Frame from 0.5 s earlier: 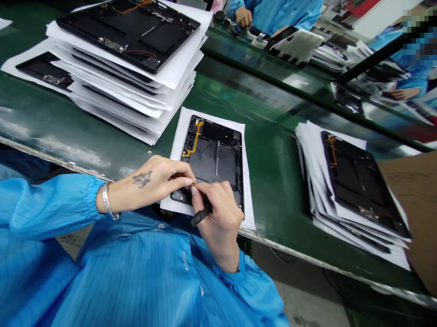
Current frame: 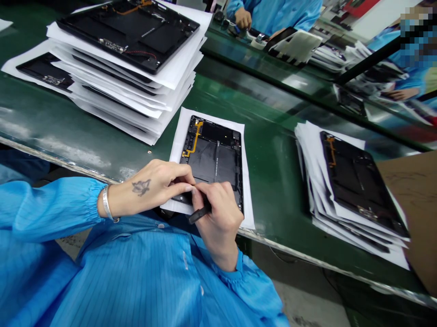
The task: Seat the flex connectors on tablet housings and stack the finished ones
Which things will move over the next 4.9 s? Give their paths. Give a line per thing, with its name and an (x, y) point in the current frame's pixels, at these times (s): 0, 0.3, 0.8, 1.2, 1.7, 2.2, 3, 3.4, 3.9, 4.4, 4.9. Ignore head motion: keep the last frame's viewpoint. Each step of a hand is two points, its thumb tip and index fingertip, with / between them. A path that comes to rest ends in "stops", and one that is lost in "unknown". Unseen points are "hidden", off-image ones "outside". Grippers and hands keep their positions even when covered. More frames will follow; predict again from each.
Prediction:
black pry stick: (201, 212) (200, 212) (207, 198) (208, 199) (210, 198) (198, 203) (182, 218) (183, 220) (235, 202) (205, 197) (201, 198)
left hand: (192, 183)/(190, 187) (189, 183)/(185, 188) (182, 179)/(184, 180) (185, 181)/(185, 180) (188, 185)/(190, 183) (183, 182)/(182, 184) (168, 185)/(173, 182) (158, 193)/(178, 186) (171, 195)/(183, 172) (176, 199)/(188, 170) (177, 197)/(188, 171)
right hand: (196, 189)/(192, 194) (195, 191)/(190, 192) (193, 185)/(190, 192) (192, 184)/(191, 193) (196, 184)/(191, 193) (194, 190)/(186, 184) (185, 200)/(176, 192) (182, 202)/(173, 195) (217, 195)/(214, 168) (201, 198)/(181, 185) (192, 198)/(181, 187)

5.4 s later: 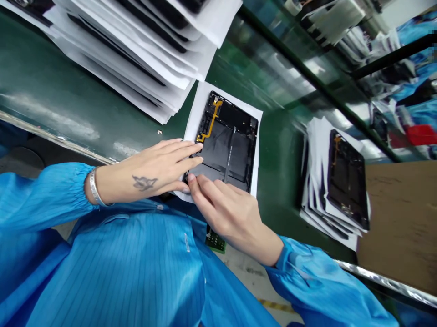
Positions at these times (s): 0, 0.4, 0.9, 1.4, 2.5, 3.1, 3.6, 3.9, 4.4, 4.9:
black pry stick: hidden hidden hidden hidden (225, 251) (233, 243) (237, 194) (233, 199) (264, 211) (242, 236)
left hand: (188, 185)/(202, 159) (185, 187)/(202, 157) (185, 185)/(201, 157) (188, 186)/(202, 159) (166, 180)/(197, 178) (173, 180)/(196, 179) (191, 189)/(204, 180) (189, 190)/(196, 182) (179, 185)/(191, 183) (203, 192)/(206, 184)
right hand: (195, 188)/(191, 182) (214, 179)/(201, 171) (205, 186)/(193, 178) (203, 189)/(193, 178) (205, 217)/(209, 206) (216, 208)/(220, 206) (213, 181)/(204, 185) (207, 187)/(202, 189) (227, 194)/(221, 196) (219, 208)/(213, 205)

